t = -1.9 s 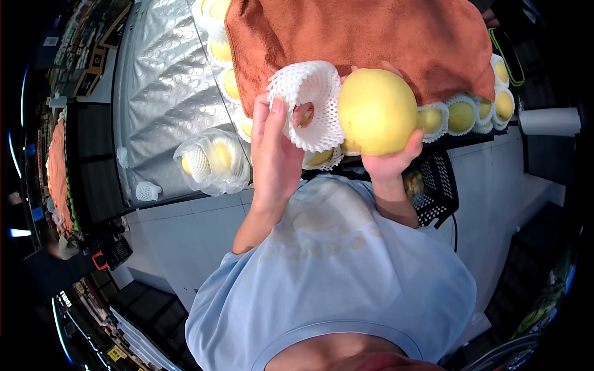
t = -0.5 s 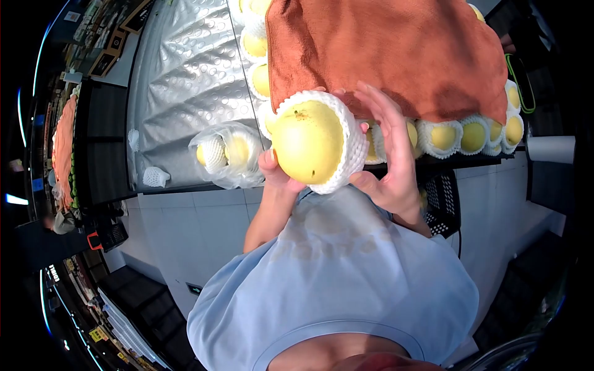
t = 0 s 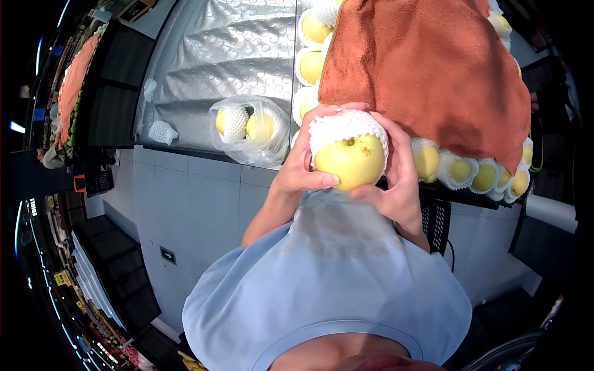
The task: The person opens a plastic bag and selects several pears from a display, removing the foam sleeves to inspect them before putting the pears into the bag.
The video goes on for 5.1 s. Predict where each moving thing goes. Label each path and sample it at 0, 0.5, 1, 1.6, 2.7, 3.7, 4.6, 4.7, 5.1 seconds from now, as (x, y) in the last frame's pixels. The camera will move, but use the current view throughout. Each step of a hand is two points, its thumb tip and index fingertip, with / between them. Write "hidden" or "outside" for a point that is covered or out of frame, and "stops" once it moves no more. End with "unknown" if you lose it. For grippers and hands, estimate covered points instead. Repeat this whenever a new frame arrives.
yellow pear: (349, 160) (309, 156) (206, 119) (233, 104) (244, 90) hidden (267, 93) stops
white foam net sleeve: (347, 128) (288, 145) (198, 133) (224, 108) (237, 93) hidden (277, 80) stops
clear plastic bag of pears: (249, 129) (249, 129) (249, 129) (236, 133) (223, 124) (244, 119) (267, 110) (267, 109) (279, 94)
left hand: (332, 187)/(337, 104) (300, 162)/(288, 123) (202, 123)/(195, 122) (180, 99)/(189, 103) (166, 66)/(174, 71) (195, 70)/(197, 74) outside outside outside
right hand: (348, 197)/(373, 116) (298, 189)/(303, 117) (188, 127)/(197, 111) (230, 132)/(237, 84) (249, 105)/(242, 71) (265, 106)/(256, 91) (287, 124)/(278, 122) (284, 126)/(275, 118) (288, 127)/(277, 116)

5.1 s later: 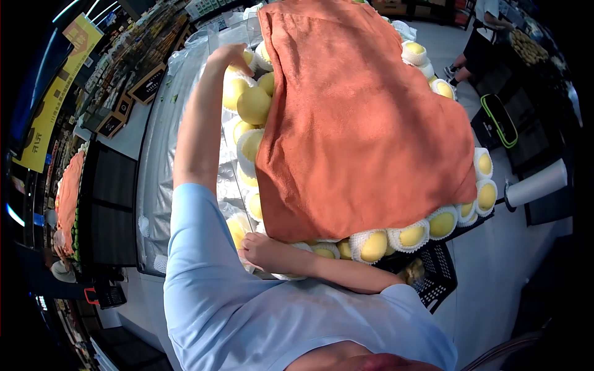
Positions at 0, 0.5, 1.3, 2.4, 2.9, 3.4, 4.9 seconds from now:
yellow pear in white foam sleeve: (242, 61) (238, 52) (242, 251) (251, 248) (247, 254) (250, 247) (256, 279)
clear plastic bag of pears: (239, 241) (239, 243) (211, 252) stops
left hand: (249, 75)/(245, 43) (251, 64)/(237, 39) (270, 260)/(217, 222) (214, 256)/(242, 226) (220, 251)/(244, 228) (223, 248)/(238, 229) (245, 307)/(239, 247)
right hand: (256, 260)/(245, 254) (255, 263)/(248, 256) (281, 281)/(293, 205) (266, 271)/(268, 242) (257, 290)/(261, 256) (263, 279)/(252, 259) (274, 288)/(267, 236)

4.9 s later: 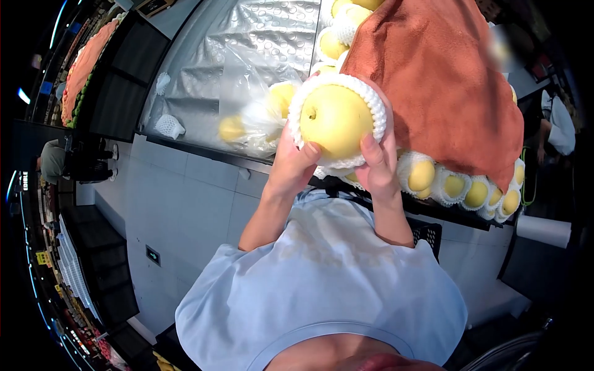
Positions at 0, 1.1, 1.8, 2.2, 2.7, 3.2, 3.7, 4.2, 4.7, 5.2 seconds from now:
yellow pear in white foam sleeve: (336, 121) (314, 142) (328, 64) (237, 87) (227, 91) (233, 96) hidden hidden hidden hidden
clear plastic bag of pears: (255, 107) (255, 107) (257, 124) (237, 124) (225, 116) (239, 111) (249, 110) (258, 112) (285, 115) (276, 93)
left hand: (310, 148)/(310, 90) (306, 134)/(297, 105) (256, 65)/(251, 75) (209, 81)/(206, 96) (192, 73)/(190, 87) (218, 71)/(209, 78) (249, 74)/(245, 74) (256, 69)/(253, 65) (324, 45)/(322, 37) outside
right hand: (364, 136)/(364, 82) (298, 187)/(332, 105) (345, 55)/(330, 48) (215, 87)/(228, 85) (220, 116)/(220, 89) (233, 112)/(230, 92) (232, 107)/(234, 88) (246, 89)/(241, 72) (286, 73)/(279, 49) (346, 159)/(352, 143)

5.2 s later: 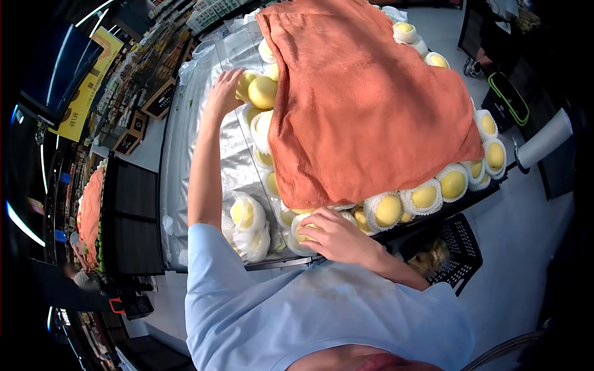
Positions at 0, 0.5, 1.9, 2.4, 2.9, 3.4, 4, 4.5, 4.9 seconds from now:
yellow pear: (246, 85) (246, 88) (238, 77) (210, 79) (275, 198) (309, 220) (320, 226) (301, 211) (304, 213)
white foam net sleeve: hidden hidden hidden (225, 73) (287, 184) (316, 188) (333, 177) (326, 193) (299, 219)
left hand: (241, 99)/(243, 67) (249, 100)/(260, 71) (249, 78)/(230, 56) (229, 77)/(196, 71) (291, 209)/(257, 170) (307, 226)/(287, 192) (346, 255)/(290, 192) (270, 220)/(297, 186) (269, 236)/(289, 199)
right hand: (305, 245)/(303, 233) (310, 230)/(313, 224) (316, 224)/(313, 217) (315, 218)/(312, 211) (299, 248)/(318, 171) (336, 209)/(332, 182) (351, 197)/(344, 172) (328, 216)/(339, 180) (298, 252)/(296, 212)

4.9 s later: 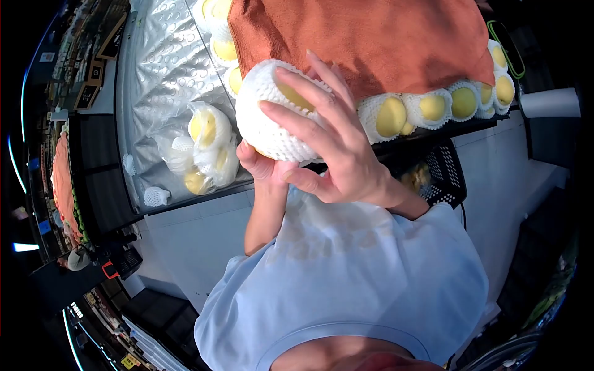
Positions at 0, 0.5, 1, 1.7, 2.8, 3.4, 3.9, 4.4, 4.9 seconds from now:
yellow pear: (284, 109) (271, 125) (260, 130) (325, 104) (327, 109) (363, 89) (327, 119) (259, 153) (234, 190)
white foam net sleeve: (277, 121) (263, 134) (252, 144) (296, 116) (290, 103) (335, 111) (297, 118) (239, 150) (217, 195)
left hand: (233, 151)/(260, 95) (215, 157)/(242, 99) (209, 165)/(230, 112) (305, 167)/(246, 86) (288, 105)/(279, 69) (303, 104)/(304, 69) (270, 100)/(304, 71) (216, 148)/(240, 118) (189, 197)/(204, 163)
right hand: (281, 173)/(273, 103) (267, 182)/(243, 152) (262, 177)/(234, 168) (364, 99)/(318, 73) (307, 150)/(334, 71) (407, 74)/(359, 58) (312, 139)/(323, 81) (261, 173)/(243, 123) (243, 210)/(213, 173)

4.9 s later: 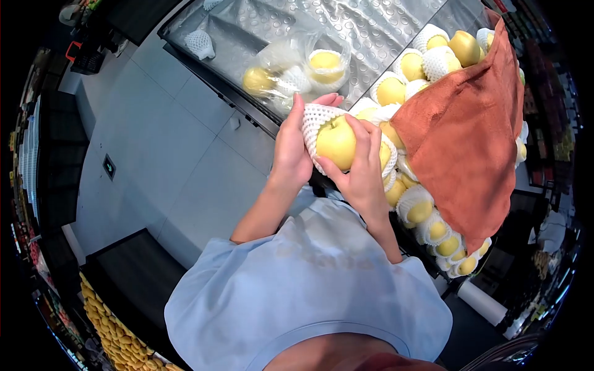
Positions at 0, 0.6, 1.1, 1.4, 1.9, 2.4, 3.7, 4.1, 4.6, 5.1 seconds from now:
yellow pear: (337, 142) (372, 110) (340, 112) (336, 100) (338, 76) (328, 88) (362, 37) (306, 33) (303, 26) (312, 28)
white foam net sleeve: (317, 126) (352, 82) (334, 82) (316, 72) (318, 52) (316, 64) (365, 39) (304, 38) (291, 30) (303, 25)
clear plastic bag of pears: (295, 72) (295, 72) (295, 72) (295, 72) (295, 72) (295, 72) (300, 84) (296, 81) (299, 76) (306, 76)
left hand: (296, 95)/(333, 95) (336, 100)/(318, 79) (325, 75)/(311, 83) (303, 60)/(291, 75) (322, 83)/(319, 47) (314, 87)/(336, 50) (322, 29)/(312, 33) (280, 28)/(270, 36) (274, 29)/(264, 38) (291, 31)/(281, 39)
right hand: (319, 159)/(350, 116) (342, 119)/(403, 90) (317, 129)/(349, 89) (314, 119)/(347, 76) (308, 95)/(355, 51) (358, 75)/(374, 55) (383, 29)/(371, 28) (303, 20)/(302, 21) (291, 38)/(303, 14) (297, 41)/(318, 14)

